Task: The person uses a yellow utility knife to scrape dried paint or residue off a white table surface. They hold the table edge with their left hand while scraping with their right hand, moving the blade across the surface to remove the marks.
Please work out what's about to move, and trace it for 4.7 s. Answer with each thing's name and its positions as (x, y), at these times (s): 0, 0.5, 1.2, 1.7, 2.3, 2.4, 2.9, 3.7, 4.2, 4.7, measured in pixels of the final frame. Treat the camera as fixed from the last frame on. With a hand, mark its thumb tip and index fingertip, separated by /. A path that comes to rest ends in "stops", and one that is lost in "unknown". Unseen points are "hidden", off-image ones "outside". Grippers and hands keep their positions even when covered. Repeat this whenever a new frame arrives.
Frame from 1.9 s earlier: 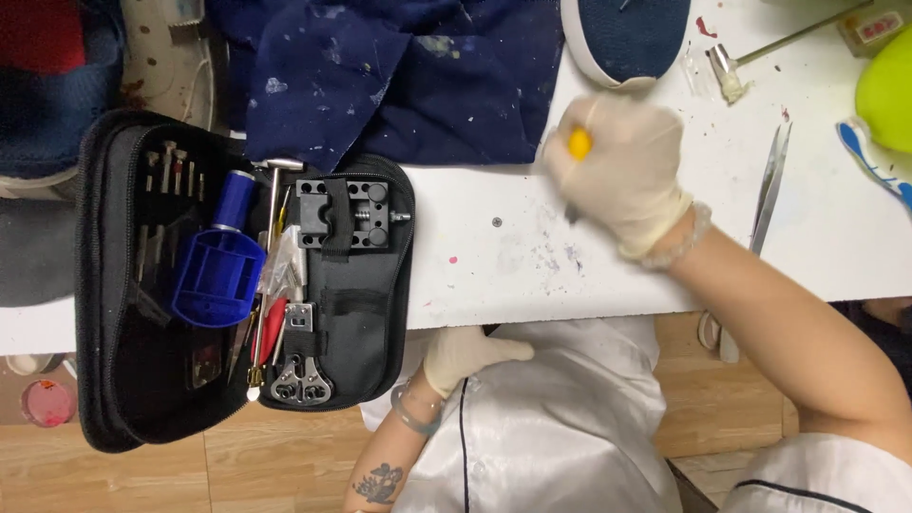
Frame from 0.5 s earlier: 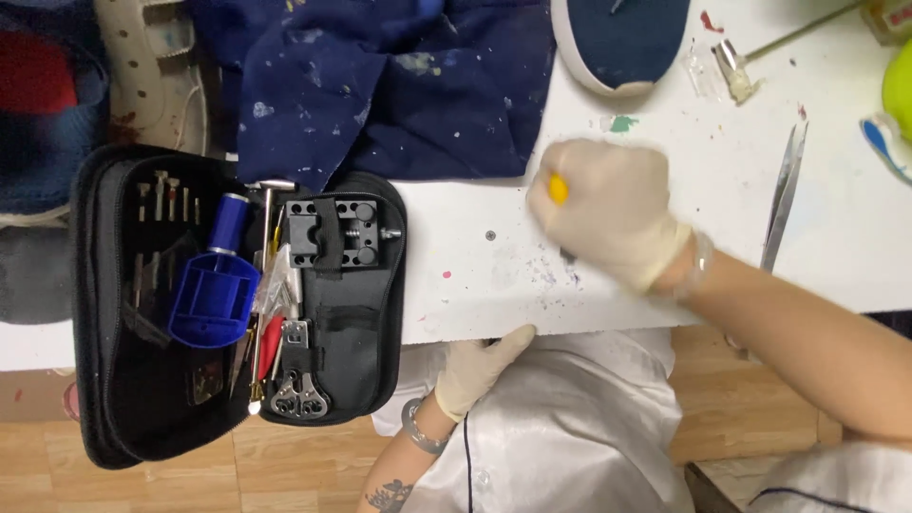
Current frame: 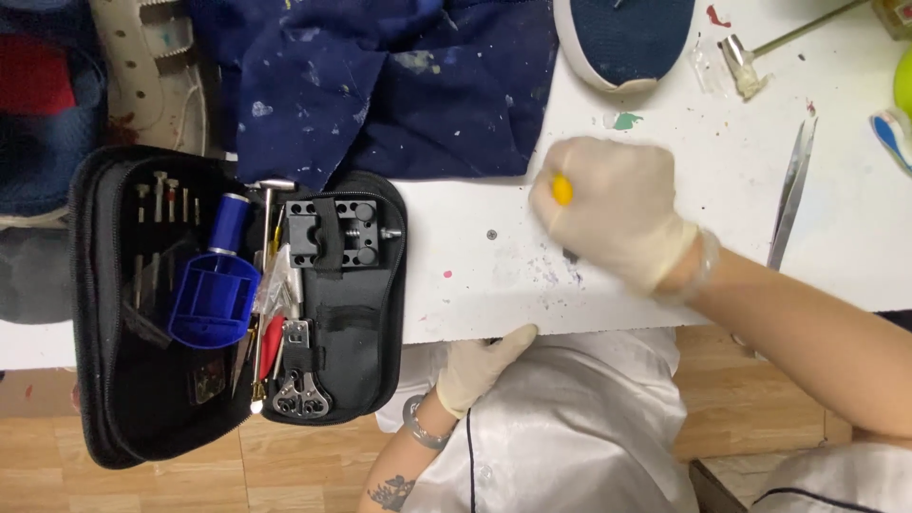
yellow-handled scraper knife: (563, 194) (568, 184) (586, 168) (578, 167) (578, 162) (571, 205) (569, 223) (570, 202) (553, 224) (562, 207)
right hand: (555, 165)/(574, 180) (564, 161)/(583, 185) (569, 156)/(583, 161) (558, 149)/(574, 163) (551, 171)/(566, 175) (551, 184)/(568, 198) (559, 183)/(576, 212) (563, 172)/(572, 188) (540, 194)/(554, 207) (554, 173)/(576, 193)

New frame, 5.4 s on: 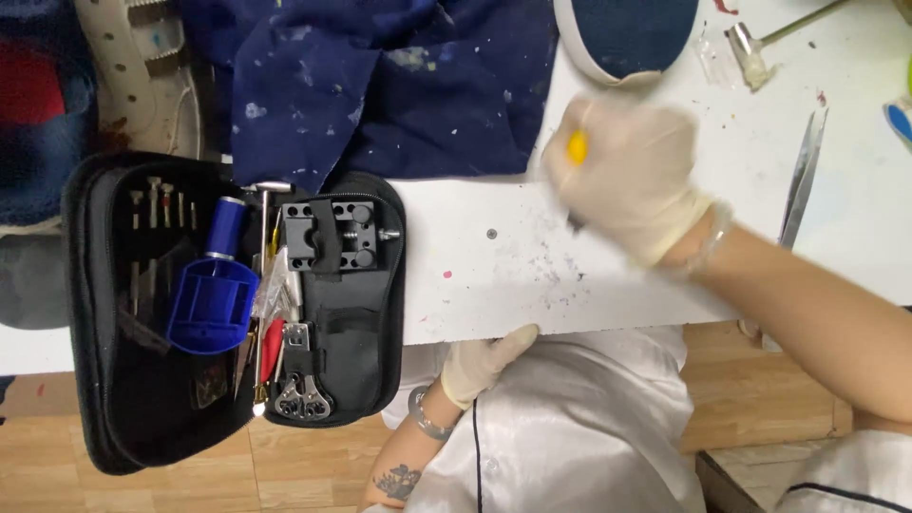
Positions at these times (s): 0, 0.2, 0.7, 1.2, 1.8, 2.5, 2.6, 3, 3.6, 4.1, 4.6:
yellow-handled scraper knife: (577, 151) (574, 149) (582, 144) (579, 159) (569, 187) (591, 167) (570, 210) (582, 157) (575, 198) (575, 210) (582, 201)
right hand: (554, 158)/(566, 165) (555, 143)/(575, 164) (564, 134)/(583, 158) (564, 146)/(585, 171) (562, 162)/(584, 187) (570, 164)/(584, 183) (565, 177)/(582, 198) (558, 157)/(574, 168) (561, 169)/(578, 183) (564, 175)/(580, 196) (566, 181)/(582, 190)

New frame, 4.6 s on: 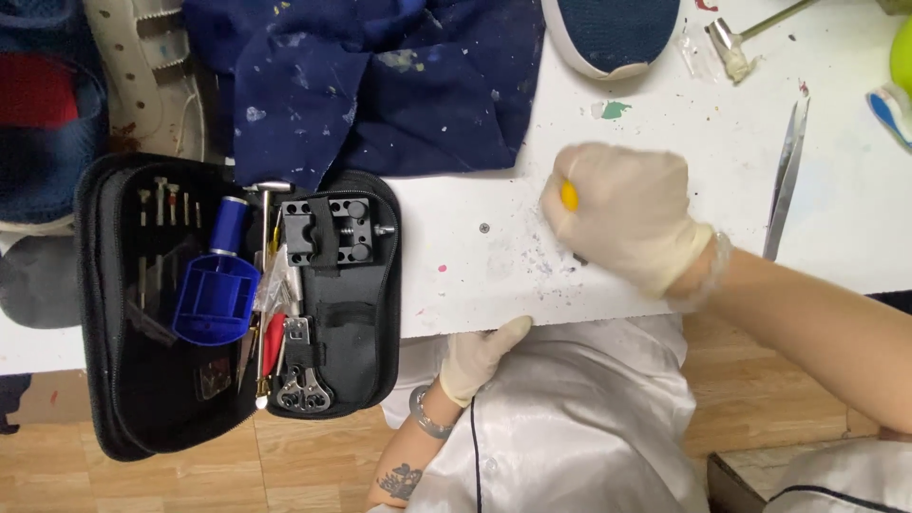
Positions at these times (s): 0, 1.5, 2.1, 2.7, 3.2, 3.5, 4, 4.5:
yellow-handled scraper knife: (570, 198) (592, 174) (589, 176) (580, 218) (604, 172) (626, 135) (630, 144) (633, 167)
left hand: (526, 321)/(512, 274) (523, 320)/(503, 272) (520, 321)/(497, 270) (522, 321)/(503, 273) (520, 323)/(493, 272) stops
right hand: (553, 179)/(570, 188) (581, 153)/(599, 178) (570, 172)/(579, 189) (565, 189)/(580, 194) (600, 147)/(617, 171) (601, 142)/(607, 162) (607, 148)/(615, 169) (612, 166)/(622, 179)

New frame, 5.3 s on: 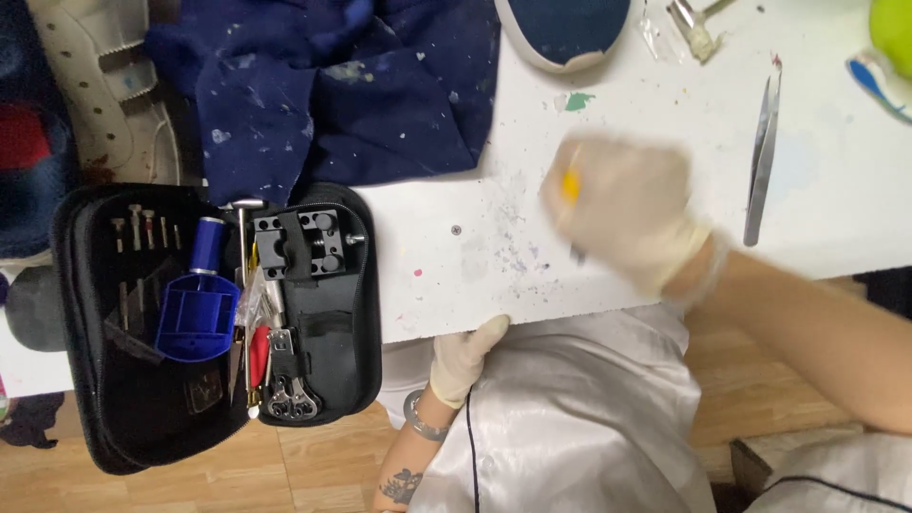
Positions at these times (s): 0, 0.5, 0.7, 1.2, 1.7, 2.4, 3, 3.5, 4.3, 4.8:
yellow-handled scraper knife: (571, 188) (507, 187) (519, 152) (513, 162) (520, 152) (506, 158) (513, 191) (515, 186) (528, 132) (526, 148)
right hand: (556, 164)/(575, 173) (505, 158)/(522, 167) (498, 146)/(519, 170) (500, 143)/(526, 168) (499, 148)/(520, 169) (488, 149)/(514, 165) (501, 149)/(522, 169) (505, 152)/(528, 168) (506, 133)/(529, 149) (506, 149)/(518, 170)

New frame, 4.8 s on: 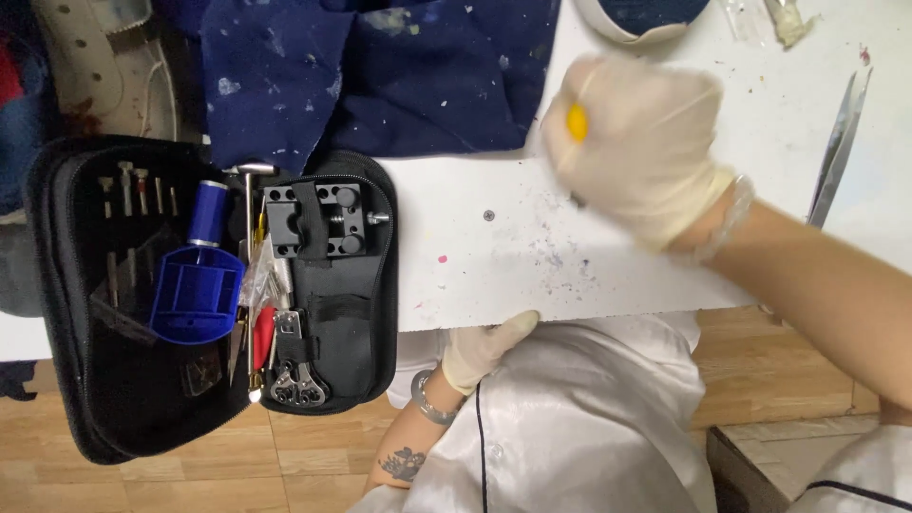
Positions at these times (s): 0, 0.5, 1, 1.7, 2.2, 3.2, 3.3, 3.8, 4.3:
yellow-handled scraper knife: (577, 127) (573, 144) (561, 192) (573, 145) (559, 183) (558, 171) (583, 103) (578, 118) (569, 115)
right hand: (555, 126)/(563, 151) (554, 125)/(583, 156) (561, 152)/(588, 197) (553, 135)/(580, 160) (555, 137)/(584, 166) (550, 131)/(568, 147) (557, 107)/(577, 126) (559, 111)/(581, 148) (545, 113)/(566, 133)

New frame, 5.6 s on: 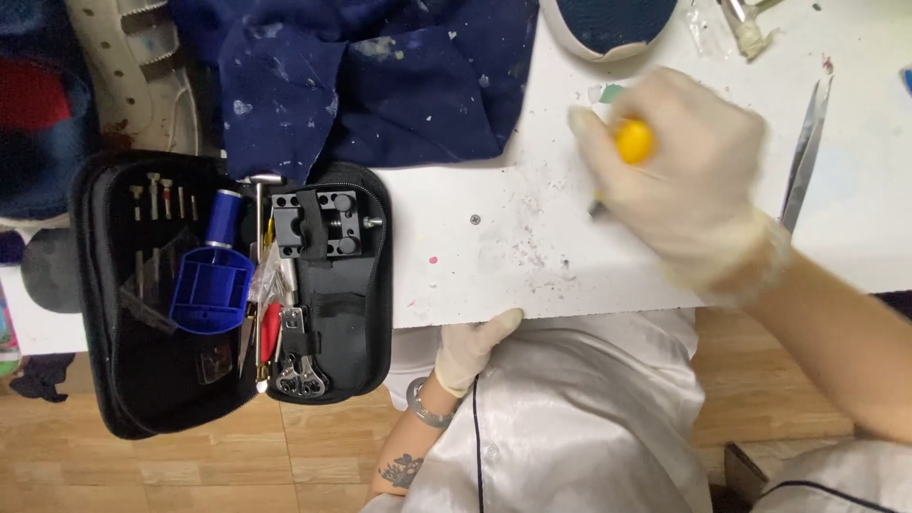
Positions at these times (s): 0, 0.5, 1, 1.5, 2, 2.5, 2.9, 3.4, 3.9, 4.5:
yellow-handled scraper knife: (628, 148) (787, 295) (905, 295) (903, 315) (908, 317) (799, 294) (798, 279) (800, 301) (789, 255) (792, 250)
left hand: (518, 312)/(490, 258) (540, 332)/(550, 318) (649, 381)/(645, 339) (816, 338)/(785, 198) (797, 349)/(791, 245) (703, 347)/(722, 280) (697, 345)/(715, 279) (684, 323)/(717, 278) (686, 316)/(725, 276) (682, 318)/(724, 278)
right hand: (583, 111)/(613, 136) (817, 289)/(819, 272) (904, 315)/outside (897, 323)/outside (858, 320)/outside (772, 296)/(785, 262) (781, 271)/(794, 247) (778, 281)/(795, 256) (776, 248)/(776, 235) (785, 248)/(776, 233)

